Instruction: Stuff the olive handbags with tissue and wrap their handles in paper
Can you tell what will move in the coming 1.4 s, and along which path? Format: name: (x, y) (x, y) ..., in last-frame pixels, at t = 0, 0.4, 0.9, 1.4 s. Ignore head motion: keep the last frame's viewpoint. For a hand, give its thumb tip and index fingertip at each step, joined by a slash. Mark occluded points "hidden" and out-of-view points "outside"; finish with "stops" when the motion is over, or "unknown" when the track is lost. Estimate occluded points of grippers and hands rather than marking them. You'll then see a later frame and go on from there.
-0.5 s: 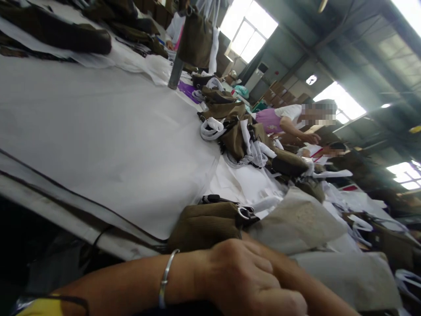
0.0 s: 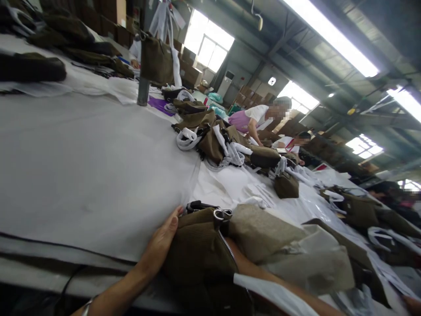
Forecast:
crumpled beige tissue paper: (286, 246) (292, 250) (304, 257) (336, 280)
left hand: (177, 217)/(182, 210) (183, 224)/(185, 211) (265, 231)/(249, 205) (315, 277)/(287, 221)

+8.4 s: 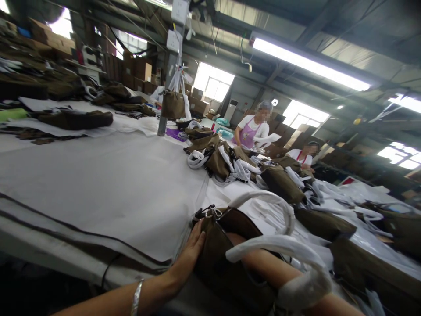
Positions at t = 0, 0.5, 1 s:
olive handbag with white-wrapped handles: (237, 263) (240, 254) (240, 254)
left hand: (201, 232)/(203, 220) (164, 246)/(174, 216) (159, 221)/(162, 210)

